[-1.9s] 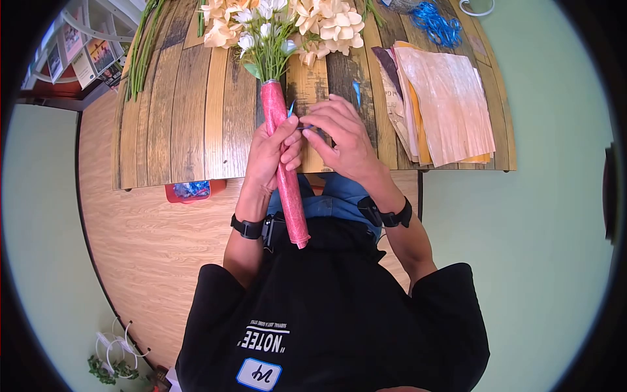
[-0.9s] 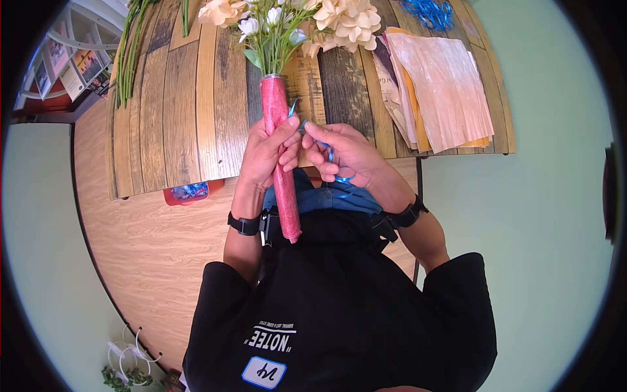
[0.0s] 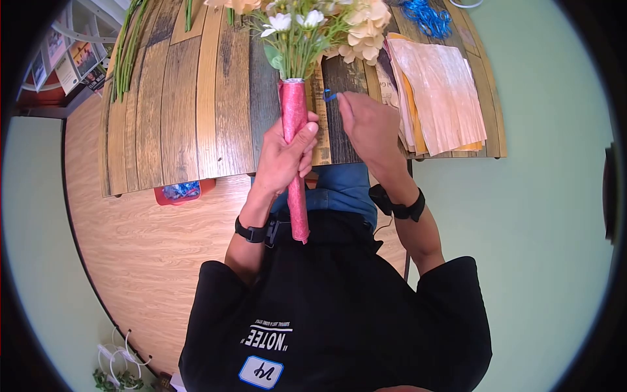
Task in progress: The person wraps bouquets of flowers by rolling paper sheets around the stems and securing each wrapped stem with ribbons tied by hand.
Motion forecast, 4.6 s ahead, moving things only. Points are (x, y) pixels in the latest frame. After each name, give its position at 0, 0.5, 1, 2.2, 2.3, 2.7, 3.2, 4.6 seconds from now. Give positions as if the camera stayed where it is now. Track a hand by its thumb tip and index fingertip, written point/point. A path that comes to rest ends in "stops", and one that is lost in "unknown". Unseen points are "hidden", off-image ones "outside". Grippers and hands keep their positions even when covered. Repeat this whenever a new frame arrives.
flower bouquet wrapped in pink paper: (292, 84) (325, 97) (347, 116) (339, 118) (340, 119) (361, 110) (345, 113) (321, 100)
blue ribbon strip: (331, 97) (348, 123) (323, 116) (363, 156) (365, 150) (347, 133) (336, 144) (331, 138)
left hand: (312, 124)/(316, 119) (333, 139)/(330, 129) (342, 153)/(333, 142) (329, 155)/(323, 135) (329, 154)/(324, 132) (329, 156)/(330, 125) (324, 150)/(322, 115) (316, 128)/(320, 140)
right hand: (341, 101)/(345, 100) (333, 116)/(332, 109) (336, 123)/(335, 115) (340, 141)/(340, 129) (345, 146)/(346, 134) (333, 136)/(336, 124) (342, 150)/(340, 145) (343, 144)/(336, 140)

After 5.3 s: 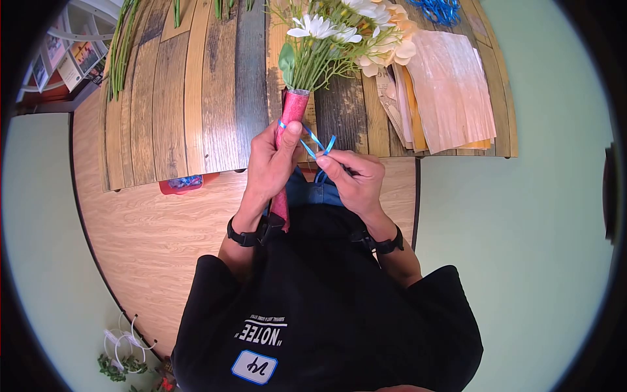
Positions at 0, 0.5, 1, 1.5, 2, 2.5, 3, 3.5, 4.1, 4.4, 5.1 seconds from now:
flower bouquet wrapped in pink paper: (298, 94) (298, 94) (299, 95) (298, 95) (298, 96) (312, 106) (309, 107) (321, 114) (371, 77) (400, 64) (408, 37)
blue ribbon strip: (312, 148) (313, 150) (314, 151) (315, 154) (325, 145) (332, 130) (325, 146) (322, 154) (307, 158) (299, 160) (294, 147)
left hand: (293, 122)/(304, 134) (295, 123)/(304, 135) (299, 125)/(305, 138) (295, 123)/(304, 140) (297, 125)/(304, 142) (311, 137)/(306, 146) (307, 139)/(305, 145) (318, 147)/(305, 147) (313, 154)/(305, 153) (318, 153)/(304, 157) (318, 161)/(307, 179)
right hand: (321, 159)/(319, 153) (316, 168)/(314, 162) (319, 169)/(317, 162) (320, 170)/(318, 163) (344, 156)/(342, 144) (370, 142)/(370, 142) (360, 183)/(364, 178) (350, 193)/(349, 186) (313, 178)/(308, 173) (303, 155)/(304, 148) (238, 150)/(234, 128)

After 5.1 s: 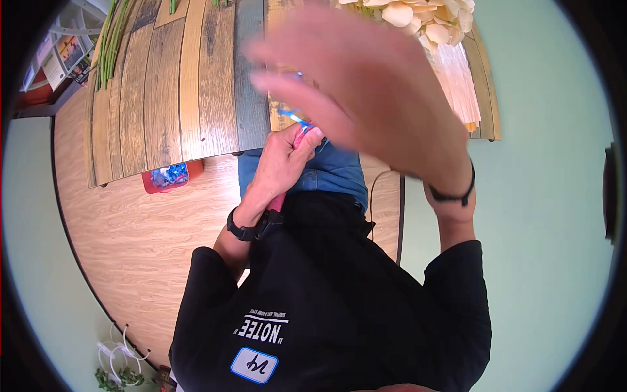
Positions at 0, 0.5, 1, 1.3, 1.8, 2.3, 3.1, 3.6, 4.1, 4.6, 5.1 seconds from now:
flower bouquet wrapped in pink paper: (407, 20) (342, 112) (352, 125) (353, 127) (337, 107) (337, 105) (353, 122) (400, 101) (355, 132) (350, 126) (373, 154)
blue ribbon strip: (298, 120) (308, 118) (317, 135) (322, 132) (319, 130) (328, 132) (334, 148) (332, 140) (326, 143) (315, 137) (328, 157)
left hand: (323, 131)/(311, 151) (330, 135)/(317, 158) (335, 150)/(326, 163) (339, 153)/(329, 164) (328, 135)/(319, 147) (330, 136)/(321, 138) (334, 149)/(324, 147) (335, 155)/(335, 147) (332, 158)/(319, 161) (329, 152)/(314, 158) (345, 180)/(331, 185)
right hand: (274, 90)/(273, 67) (341, 115)/(328, 86) (307, 134)/(288, 127) (323, 130)/(310, 124) (336, 143)/(332, 136) (345, 149)/(345, 147) (339, 172)/(343, 168) (276, 84)/(271, 104) (252, 31)/(251, 29) (379, 143)/(371, 131) (330, 144)/(299, 124)

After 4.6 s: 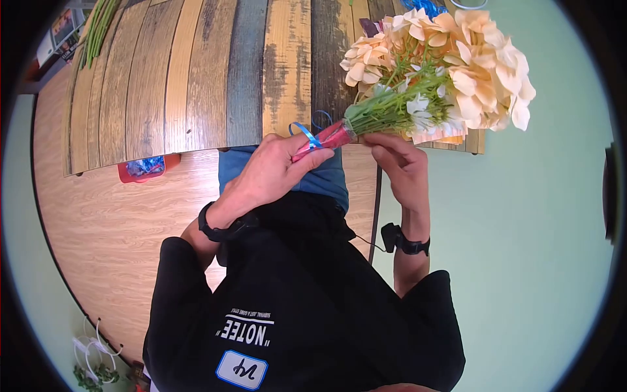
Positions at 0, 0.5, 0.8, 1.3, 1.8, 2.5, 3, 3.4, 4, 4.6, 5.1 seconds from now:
flower bouquet wrapped in pink paper: (348, 130) (371, 161) (375, 172) (368, 149) (345, 111) (348, 90) (346, 96) (346, 99) (371, 94) (346, 137) (344, 128)
blue ribbon strip: (311, 138) (325, 161) (334, 168) (326, 159) (360, 129) (357, 125) (348, 126) (342, 128) (336, 136) (329, 145) (318, 136)
left hand: (325, 156)/(307, 160) (342, 187)/(324, 190) (347, 201)/(344, 189) (348, 178)/(335, 177) (332, 140)/(313, 156) (339, 118)/(325, 138) (339, 125)/(321, 136) (335, 129)/(324, 130) (323, 147)/(312, 143) (333, 160)/(311, 165) (325, 154)/(308, 158)
right hand: (375, 150)/(368, 137) (333, 149)/(303, 125) (340, 162)/(318, 165) (347, 144)/(336, 136) (390, 144)/(382, 136) (375, 153)/(369, 148) (366, 157)/(359, 150) (353, 160)/(352, 156) (339, 145)/(331, 153) (263, 20)/(250, 39) (373, 151)/(361, 149)

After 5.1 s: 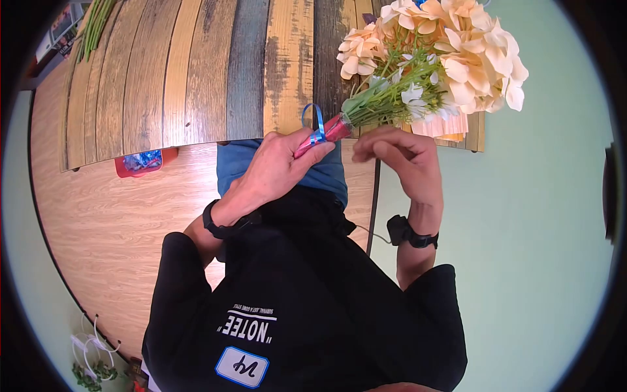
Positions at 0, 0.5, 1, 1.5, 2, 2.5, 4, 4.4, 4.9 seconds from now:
flower bouquet wrapped in pink paper: (346, 122) (327, 110) (350, 130) (364, 137) (345, 122) (344, 110) (344, 129) (355, 142) (332, 103)
blue ribbon strip: (319, 129) (300, 123) (317, 141) (331, 142) (313, 138) (340, 140) (314, 142) (320, 152) (301, 122)
left hand: (327, 148)/(309, 152) (316, 136)/(304, 154) (333, 157)/(314, 174) (349, 163)/(331, 177) (332, 150)/(316, 164) (335, 140)/(319, 156) (330, 154)/(308, 172) (339, 165)/(316, 181) (320, 128)/(313, 152)
right hand: (376, 145)/(363, 144) (344, 132)/(336, 118) (336, 134)/(312, 111) (330, 131)/(317, 125) (344, 139)/(338, 139) (360, 169)/(358, 165) (377, 192)/(361, 189) (350, 130)/(340, 98) (318, 121)/(308, 116)

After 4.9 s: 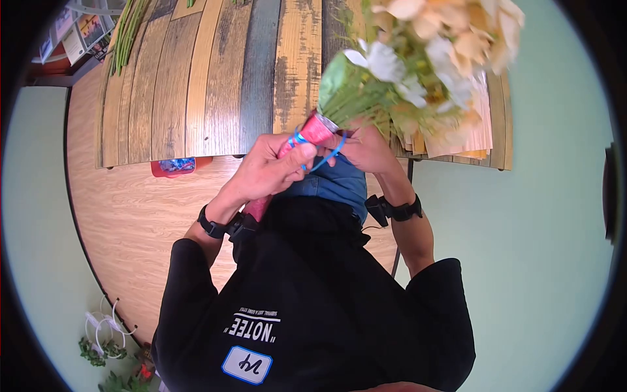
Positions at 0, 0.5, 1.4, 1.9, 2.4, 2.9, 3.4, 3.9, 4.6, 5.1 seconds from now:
flower bouquet wrapped in pink paper: (325, 122) (304, 73) (292, 72) (307, 69) (309, 67) (306, 67) (304, 66) (303, 65) (297, 70) (297, 70)
blue ribbon strip: (299, 140) (316, 102) (307, 96) (311, 91) (312, 93) (300, 87) (291, 84) (302, 82) (293, 87) (294, 87)
left hand: (312, 147)/(309, 169) (300, 98)/(301, 123) (293, 102)/(284, 99) (306, 128)/(308, 105) (307, 112)/(308, 104) (290, 88)/(291, 87) (301, 87)/(300, 85) (288, 84)/(307, 72) (284, 88)/(291, 83) (294, 91)/(294, 86)
right hand: (318, 139)/(310, 134) (344, 117)/(332, 123) (332, 110)/(325, 105) (332, 98)/(321, 94) (333, 86)/(319, 87) (324, 81)/(311, 85) (300, 102)/(300, 87) (300, 94)/(297, 90) (300, 87)/(298, 85) (302, 85)/(299, 83)

